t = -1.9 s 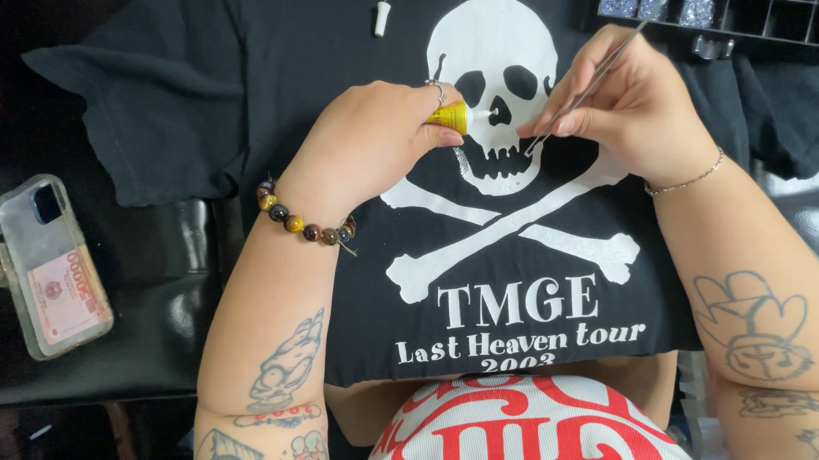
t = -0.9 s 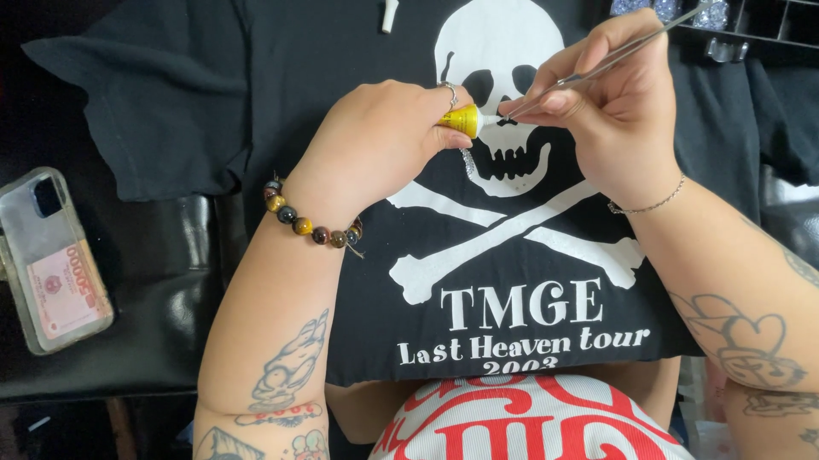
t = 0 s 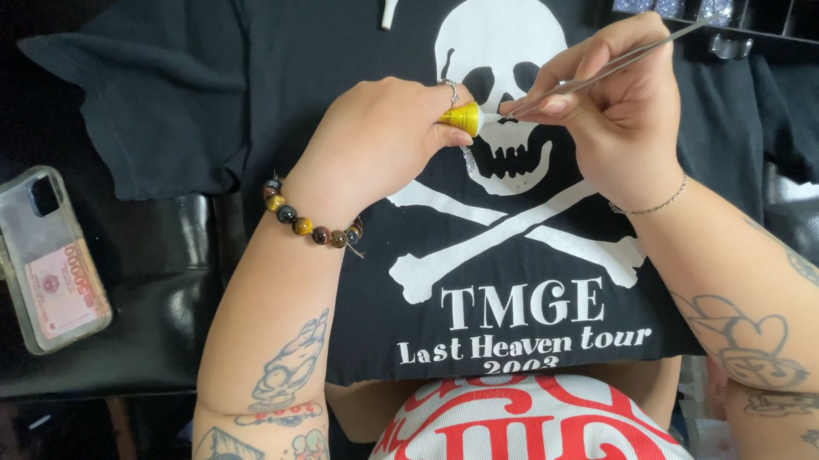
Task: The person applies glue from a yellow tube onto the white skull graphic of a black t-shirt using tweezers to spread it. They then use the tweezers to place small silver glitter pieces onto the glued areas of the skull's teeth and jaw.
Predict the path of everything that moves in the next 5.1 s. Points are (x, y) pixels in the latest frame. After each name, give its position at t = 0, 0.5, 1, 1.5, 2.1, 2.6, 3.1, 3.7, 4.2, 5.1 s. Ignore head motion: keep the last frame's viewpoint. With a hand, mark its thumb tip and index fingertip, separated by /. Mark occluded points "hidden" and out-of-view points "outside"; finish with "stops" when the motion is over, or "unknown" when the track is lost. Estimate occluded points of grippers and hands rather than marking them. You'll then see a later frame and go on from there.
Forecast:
yellow glue tube: (463, 119) (463, 118) (464, 118) (463, 118) (463, 119) (464, 119) (463, 119) (463, 119) (463, 118) (451, 101)
left hand: (464, 131)/(455, 122) (465, 130)/(455, 120) (463, 131)/(457, 121) (462, 131)/(454, 124) (462, 132)/(452, 127) (463, 132)/(455, 124) (462, 131)/(456, 123) (461, 132)/(455, 125) (462, 131)/(455, 124) (454, 117)/(443, 113)
right hand: (543, 88)/(593, 64) (545, 87)/(599, 60) (546, 87)/(599, 62) (544, 87)/(597, 62) (543, 89)/(596, 65) (543, 88)/(596, 63) (545, 87)/(597, 62) (545, 88)/(596, 63) (545, 89)/(595, 64) (528, 104)/(572, 82)

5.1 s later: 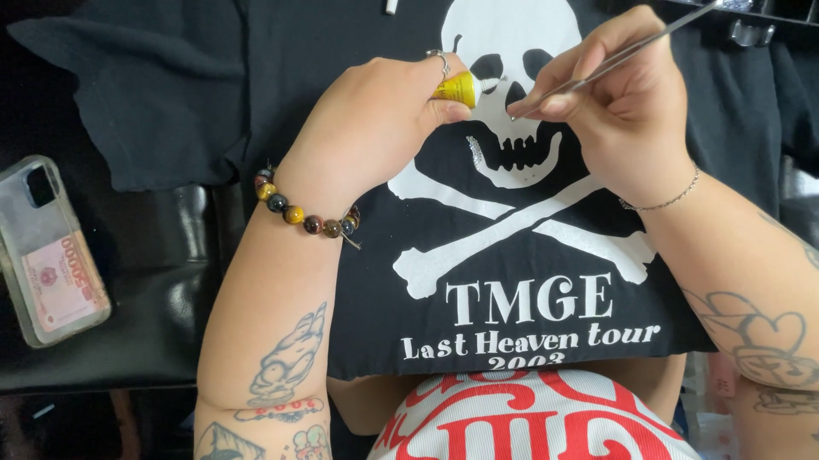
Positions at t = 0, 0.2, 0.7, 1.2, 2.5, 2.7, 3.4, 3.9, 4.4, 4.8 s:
metal tweezers: (613, 61) (571, 105) (546, 130) (540, 135) (539, 133) (547, 126) (643, 70) (604, 74) (600, 106) (596, 110)
small silver rhinestone: (512, 118) (493, 155) (483, 169) (483, 172) (484, 173) hidden hidden hidden hidden hidden
right hand: (538, 93)/(586, 69) (510, 130)/(538, 142) (515, 139)/(519, 144) (504, 150)/(515, 148) (513, 147)/(517, 148) (512, 143)/(522, 146) (567, 103)/(631, 69) (557, 121)/(578, 92) (557, 150)/(582, 125) (551, 155)/(576, 142)

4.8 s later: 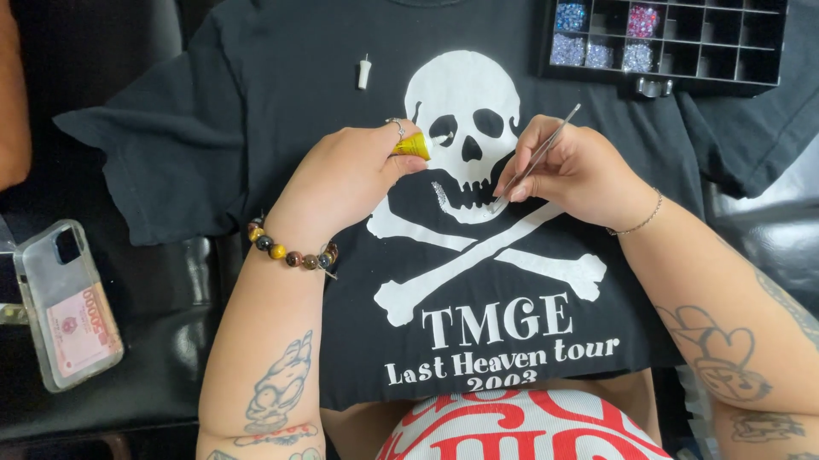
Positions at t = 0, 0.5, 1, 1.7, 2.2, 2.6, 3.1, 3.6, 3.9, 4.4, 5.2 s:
metal tweezers: (539, 153) (539, 150) (530, 110) (537, 83) (542, 83) (544, 85) (543, 87) (545, 91) stops
small silver rhinestone: hidden (495, 205) (479, 162) (461, 145) stops
left hand: (414, 159)/(415, 146) (418, 160)/(417, 146) (417, 159)/(416, 148) (426, 161)/(419, 158) stops
right hand: (508, 192)/(526, 181) (514, 185)/(527, 167) (503, 129)/(516, 117) (498, 113)/(523, 88) (500, 113)/(529, 87) (499, 114)/(530, 90) (497, 114)/(528, 91) (496, 113)/(531, 95) stops

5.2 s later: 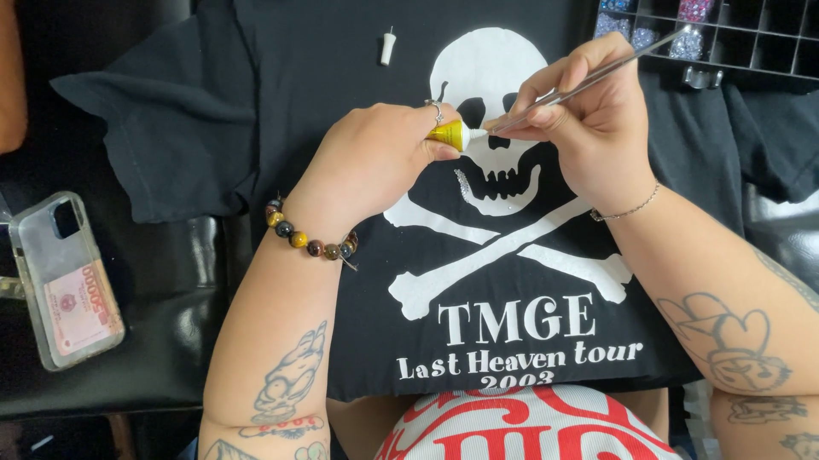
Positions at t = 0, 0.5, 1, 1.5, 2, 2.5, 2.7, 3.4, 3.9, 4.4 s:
yellow glue tube: (450, 134) (450, 134) (450, 134) (450, 135) (447, 133) (440, 127) (439, 127) stops
metal tweezers: (587, 80) (588, 80) (589, 80) (588, 80) (591, 74) (587, 71) (579, 77) (543, 102) (520, 155) (515, 165)
small silver rhinestone: (491, 132) (490, 130) (489, 131) (489, 131) (492, 125) (501, 127) (507, 132) (478, 166) (471, 199) (473, 203)
left hand: (453, 146)/(446, 138) (451, 144)/(449, 135) (450, 145)/(448, 139) (451, 146)/(449, 137) (450, 146)/(444, 136) (440, 143)/(439, 133) (440, 144)/(439, 139) (440, 138)/(433, 138) (438, 141)/(408, 147) (437, 140)/(404, 148)
right hand: (531, 99)/(571, 83) (532, 100)/(572, 83) (531, 101)/(572, 84) (530, 101)/(571, 85) (531, 95)/(573, 77) (537, 98)/(572, 75) (541, 98)/(566, 73) (499, 139)/(524, 114) (499, 177)/(500, 179) (497, 186)/(501, 190)

